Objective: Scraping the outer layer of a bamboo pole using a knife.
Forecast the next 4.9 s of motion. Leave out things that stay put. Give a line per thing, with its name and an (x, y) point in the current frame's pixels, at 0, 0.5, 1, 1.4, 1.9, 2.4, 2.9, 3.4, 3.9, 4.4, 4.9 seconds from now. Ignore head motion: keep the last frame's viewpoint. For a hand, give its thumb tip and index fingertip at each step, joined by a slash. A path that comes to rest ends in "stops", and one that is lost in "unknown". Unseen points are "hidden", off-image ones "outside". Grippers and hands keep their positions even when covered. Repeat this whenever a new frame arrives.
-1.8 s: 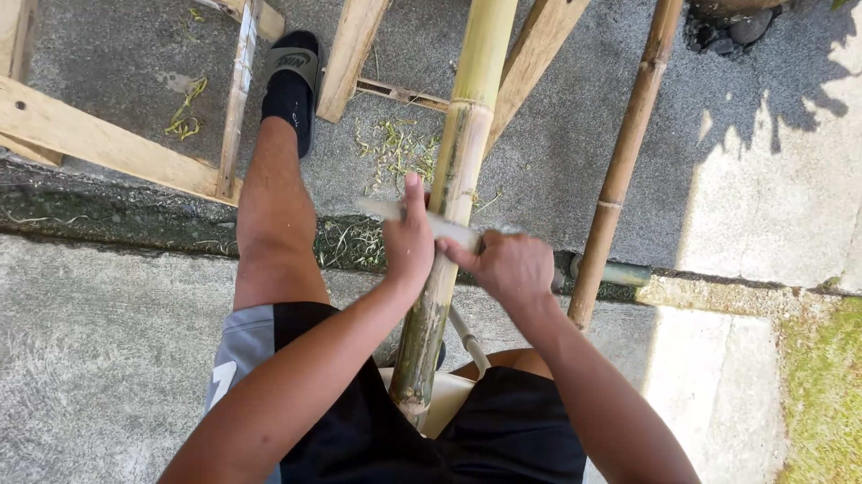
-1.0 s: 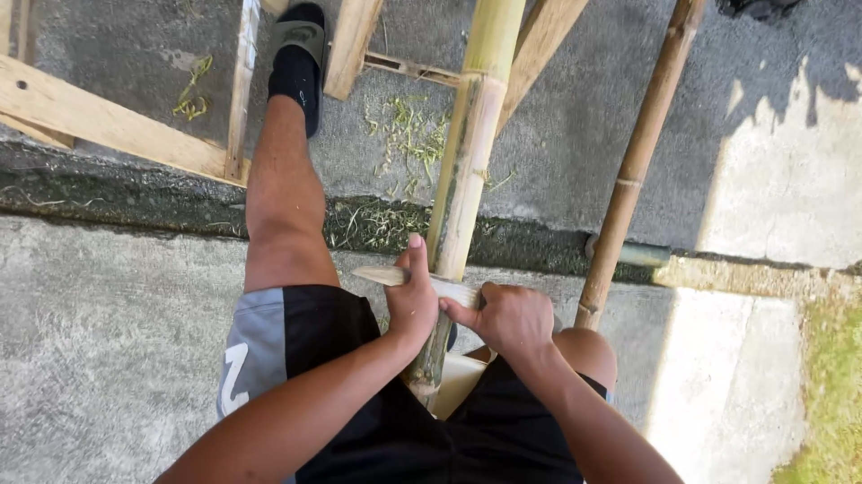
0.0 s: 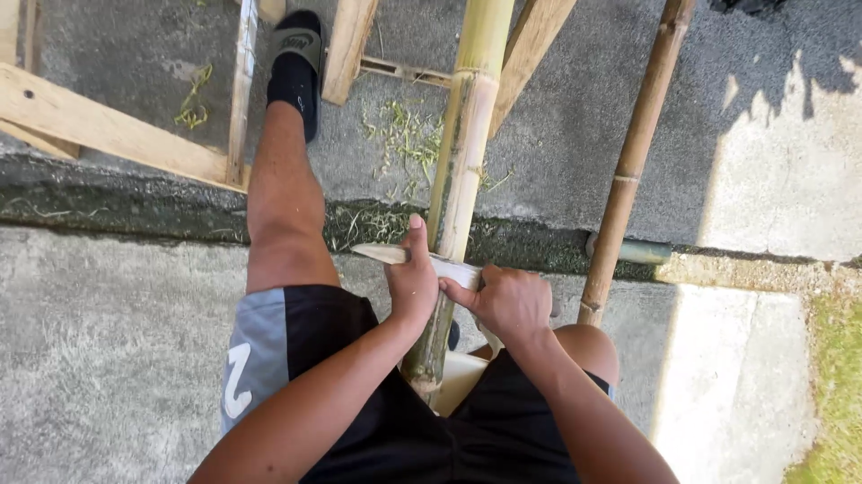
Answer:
knife with dark handle: (451, 270) (457, 272) (457, 279) (465, 268) (468, 213) (478, 183) (473, 209) (471, 204) (486, 134) (487, 129) (482, 155)
left hand: (418, 223)/(438, 252) (423, 234)/(437, 264) (429, 231)/(447, 255) (435, 220)/(453, 243) (431, 178)/(454, 208) (450, 130)/(460, 182) (442, 150)/(456, 193) (441, 144)/(457, 186) (459, 87)/(472, 139) (463, 67)/(472, 134) (461, 82)/(469, 136)
right hand: (440, 289)/(493, 295) (444, 292)/(496, 297) (447, 297)/(498, 303) (452, 282)/(503, 288) (453, 248)/(503, 251) (464, 192)/(516, 209) (458, 225)/(510, 240) (456, 217)/(507, 231) (468, 171)/(523, 201) (472, 148)/(528, 182) (468, 169)/(519, 189)

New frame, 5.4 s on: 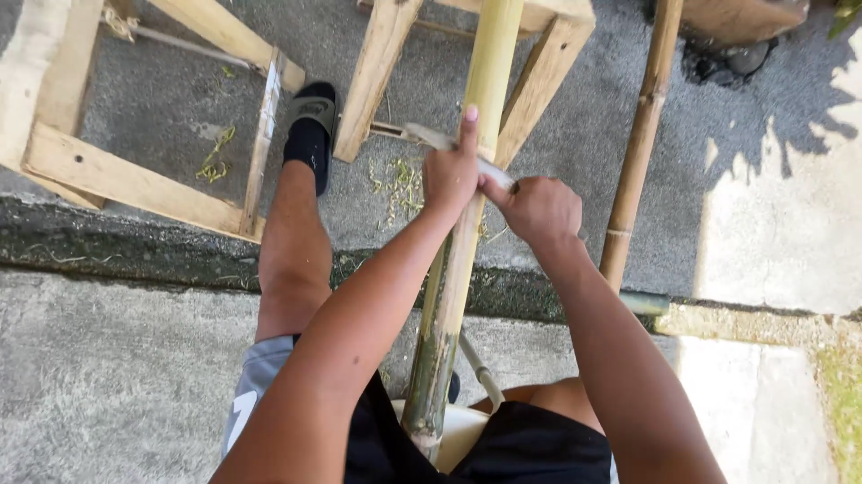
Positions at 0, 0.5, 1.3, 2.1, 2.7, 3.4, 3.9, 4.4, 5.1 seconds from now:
knife with dark handle: (489, 169) (493, 161) (517, 326) (523, 302) (535, 327) (446, 348) (445, 342) stops
green partly scraped bamboo pole: (461, 222) (461, 222) (507, 239) (512, 245) (492, 246) (435, 231) stops
left hand: (473, 118)/(471, 165) (478, 102)/(471, 159) (503, 214)/(501, 165) (478, 368)/(435, 315) (476, 368)/(429, 320) (426, 308)/(409, 278) (423, 318)/(405, 296) (422, 319)/(402, 312) (420, 308)/(403, 316)
right hand: (476, 183)/(523, 215) (479, 173)/(520, 201) (503, 318)/(506, 336) (515, 297)/(506, 309) (514, 343)/(510, 348) (421, 363)/(480, 364) (421, 364)/(480, 349) (433, 367)/(462, 333) (404, 359)/(455, 335)

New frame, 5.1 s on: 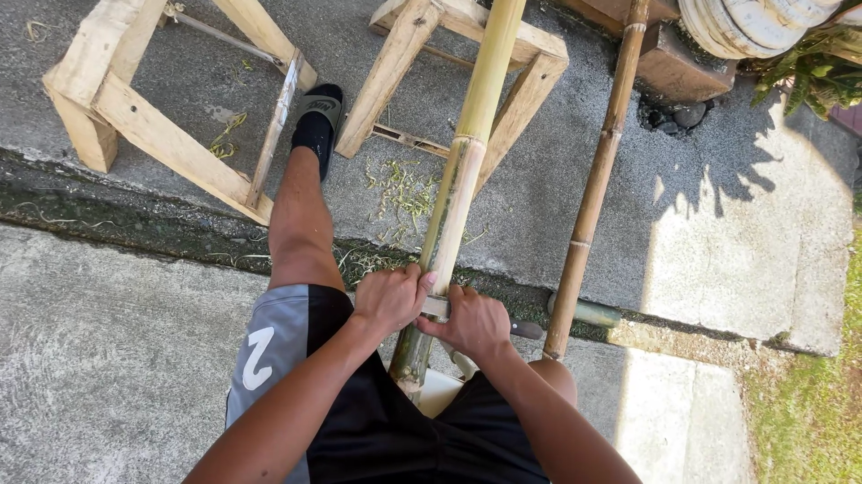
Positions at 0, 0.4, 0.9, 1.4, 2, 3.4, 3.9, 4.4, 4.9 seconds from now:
knife with dark handle: (444, 309) (446, 304) (453, 304) (455, 295) (454, 296) (481, 203) (485, 158) (483, 151) (464, 279)
left hand: (432, 272)/(411, 286) (433, 270)/(414, 276) (434, 262)/(418, 280) (437, 257)/(421, 269) (438, 270)/(415, 277) (463, 161)/(443, 180) (470, 114)/(449, 139) (473, 109)/(449, 133) (447, 244)/(426, 259)
right hand: (414, 319)/(457, 305) (414, 313)/(458, 310) (416, 313)/(463, 315) (417, 304)/(466, 305) (417, 304)/(465, 306) (444, 206)/(490, 224) (448, 159)/(495, 175) (450, 149)/(493, 166) (430, 284)/(471, 287)

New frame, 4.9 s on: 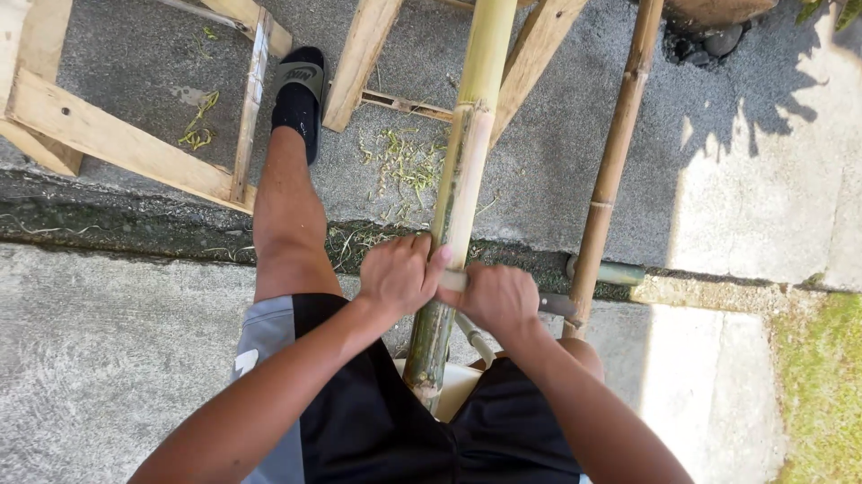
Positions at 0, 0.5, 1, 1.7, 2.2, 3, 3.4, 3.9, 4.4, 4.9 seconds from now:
knife with dark handle: (469, 284) (468, 289) (469, 277) (471, 263) (470, 261) (479, 243) (484, 225) (491, 192) (489, 187) (487, 209)
left hand: (447, 249)/(424, 260) (446, 250)/(420, 263) (443, 242)/(416, 257) (452, 225)/(425, 231) (451, 224)/(424, 226) (452, 209)/(431, 214) (457, 195)/(436, 200) (469, 141)/(444, 152) (472, 137)/(443, 149) (463, 157)/(435, 175)
right hand: (429, 292)/(477, 288) (428, 295)/(477, 296) (425, 282)/(475, 280) (427, 273)/(477, 273) (425, 273)/(476, 275) (435, 255)/(486, 260) (439, 239)/(493, 245) (448, 191)/(500, 203) (448, 190)/(497, 213) (443, 212)/(498, 232)

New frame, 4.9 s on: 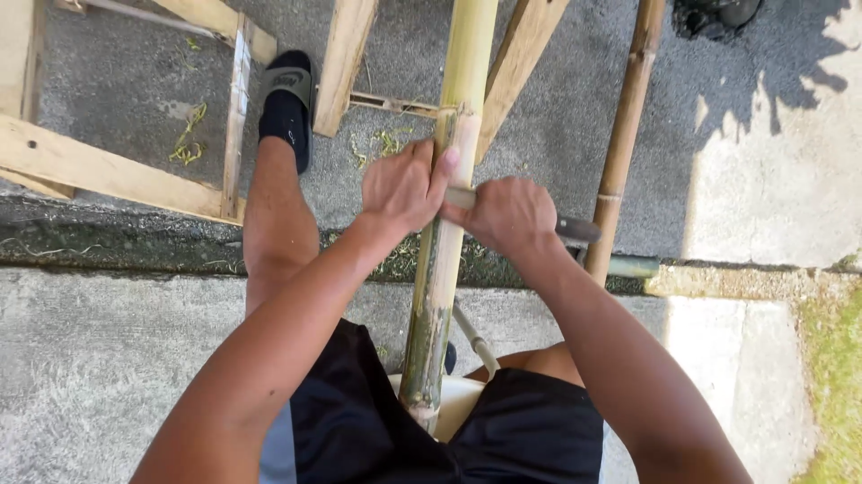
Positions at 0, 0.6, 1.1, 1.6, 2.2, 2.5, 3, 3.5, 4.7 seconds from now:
knife with dark handle: (482, 204) (488, 180) (489, 157) (492, 138) (491, 145) (491, 153) (487, 148) (488, 132) (488, 157)
left hand: (454, 151)/(427, 168) (459, 129)/(431, 153) (465, 106)/(432, 128) (473, 75)/(435, 95) (469, 93)/(432, 105) (466, 89)/(435, 114) (464, 105)/(434, 116) (474, 72)/(441, 72) (480, 102)/(440, 62)
right hand: (435, 210)/(496, 227) (437, 182)/(499, 202) (442, 162)/(502, 182) (442, 138)/(506, 155) (447, 143)/(505, 167) (444, 152)/(504, 170) (439, 155)/(495, 174) (445, 130)/(499, 159) (446, 151)/(495, 179)

